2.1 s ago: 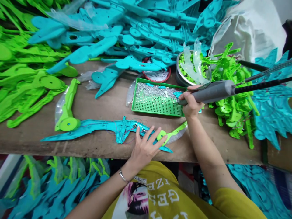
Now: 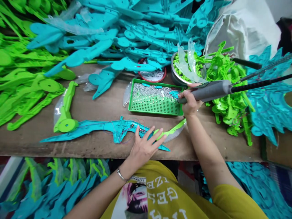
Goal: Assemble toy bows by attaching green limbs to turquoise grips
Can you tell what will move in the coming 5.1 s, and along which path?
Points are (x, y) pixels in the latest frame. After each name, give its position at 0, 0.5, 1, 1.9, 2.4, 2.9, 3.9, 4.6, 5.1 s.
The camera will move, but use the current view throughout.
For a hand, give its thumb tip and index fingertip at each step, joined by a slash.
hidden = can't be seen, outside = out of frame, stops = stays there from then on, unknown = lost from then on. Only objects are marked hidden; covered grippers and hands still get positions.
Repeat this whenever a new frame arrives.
grey electric screwdriver: (208, 92) (205, 88) (240, 116) (225, 114) (208, 112) (185, 100) (181, 102) stops
turquoise bow grip with green limbs: (120, 130) (120, 130) (119, 129) (119, 129) (120, 130) (124, 129) (150, 136) stops
left hand: (159, 144)/(166, 137) (160, 144)/(166, 137) (159, 147)/(167, 138) (159, 146)/(167, 138) (161, 153)/(167, 142) (122, 146)/(123, 132) (126, 120)/(131, 113) (76, 18)/outside unknown
right hand: (185, 90)/(189, 89) (183, 89)/(187, 85) (210, 111)/(216, 107) (196, 114)/(201, 112) (185, 122)/(188, 105) (164, 116)/(178, 97) (174, 134)/(173, 128) (199, 109)/(198, 105) (189, 79)/(185, 77)

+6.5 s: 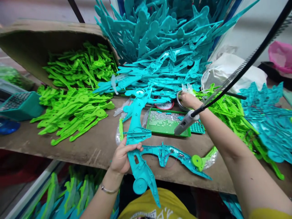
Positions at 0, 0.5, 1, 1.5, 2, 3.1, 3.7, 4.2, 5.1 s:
turquoise bow grip cover half: (136, 134) (144, 137) (143, 136) (142, 137) (143, 137) (145, 139) (146, 140) (146, 139) (149, 155)
small green peg: hidden hidden hidden hidden hidden (171, 179) (168, 182) (171, 185) (177, 202)
left hand: (139, 145)/(135, 140) (145, 139)/(140, 143) (144, 139)/(141, 141) (145, 139)/(141, 142) (145, 141)/(142, 144) (149, 138)/(146, 143) (150, 140)/(144, 145) (146, 137)/(148, 143) (152, 159)/(149, 146)
right hand: (181, 101)/(180, 101) (182, 100)/(181, 100) (184, 104)/(182, 105) (186, 102)/(183, 101) (197, 112)/(193, 109) (173, 180)/(170, 175) (170, 182)/(169, 179) (192, 148)/(191, 145) (185, 150)/(183, 148)

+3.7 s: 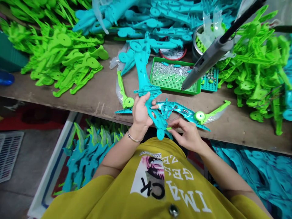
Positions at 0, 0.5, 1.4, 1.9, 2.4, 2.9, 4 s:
turquoise bow grip cover half: (146, 91) (147, 90) (149, 108) (149, 115) (150, 115) (153, 118) (126, 62)
small green peg: (169, 129) (171, 131) (176, 142) (172, 144) (171, 143) (169, 144) hidden
small green peg: hidden hidden (189, 97) (153, 66) (152, 65) (150, 66) (166, 67)
left hand: (151, 91)/(144, 96) (146, 88)/(149, 95) (153, 110)/(151, 101) (154, 117)/(149, 106) (155, 117)/(151, 106) (157, 122)/(156, 109) (125, 60)/(125, 52)
right hand: (170, 130)/(170, 127) (199, 101)/(197, 99) (192, 100)/(190, 97) (152, 65)/(146, 64) (151, 64)/(146, 64) (148, 66)/(145, 66) (206, 110)/(206, 105)

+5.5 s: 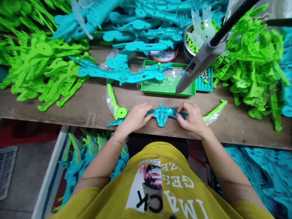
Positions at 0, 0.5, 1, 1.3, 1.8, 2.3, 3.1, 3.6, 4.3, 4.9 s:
left hand: (154, 115)/(156, 111) (156, 115)/(155, 112) (156, 114)/(155, 115) (156, 115)/(155, 115) (155, 113)/(155, 113) (156, 114)/(157, 113) (172, 104)/(173, 103) (169, 105)/(167, 102) (168, 107)/(164, 104) (167, 103)/(164, 103)
right hand: (177, 114)/(177, 112) (172, 110)/(170, 110) (171, 109)/(168, 109) (168, 125)/(169, 122) (175, 112)/(176, 111) (175, 106)/(173, 104) (182, 119)/(174, 117) (188, 108)/(187, 106) (172, 120)/(169, 122) (176, 118)/(171, 117)

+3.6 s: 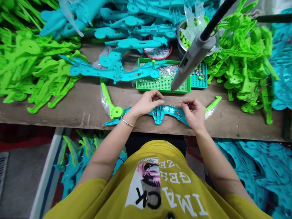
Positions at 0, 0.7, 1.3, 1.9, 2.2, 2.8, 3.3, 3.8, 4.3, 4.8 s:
left hand: (165, 102)/(163, 99) (164, 104)/(160, 102) (162, 101)/(159, 100) (158, 112)/(161, 109) (160, 114)/(161, 114) (160, 114)/(168, 108) (157, 113)/(165, 109) (160, 113)/(164, 109) (164, 117)/(166, 103) (179, 112)/(177, 106)
right hand: (183, 105)/(183, 104) (168, 118)/(165, 120) (172, 115)/(167, 115) (173, 105)/(174, 104) (173, 106)/(171, 106) (172, 106)/(172, 104) (184, 107)/(177, 103) (182, 109)/(178, 108) (180, 106)/(179, 107) (183, 108)/(182, 107)

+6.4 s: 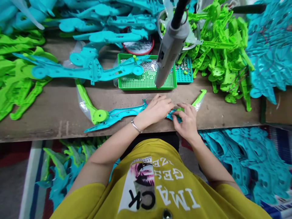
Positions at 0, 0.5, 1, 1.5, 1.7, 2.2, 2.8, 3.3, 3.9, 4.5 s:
left hand: (171, 109)/(169, 111) (171, 107)/(169, 109) (171, 105)/(171, 105) (153, 100)/(157, 99) (136, 103)/(147, 89) (141, 102)/(153, 98) (144, 110)/(151, 98) (154, 108)/(164, 112) (154, 111)/(159, 111) (154, 111)/(154, 111)
right hand: (175, 116)/(172, 115) (173, 114)/(172, 115) (173, 114)/(172, 112) (184, 110)/(182, 108) (183, 110)/(180, 110) (167, 112)/(165, 111) (151, 110)/(148, 105) (154, 120)/(145, 116) (158, 117)/(155, 114) (157, 118)/(153, 116)

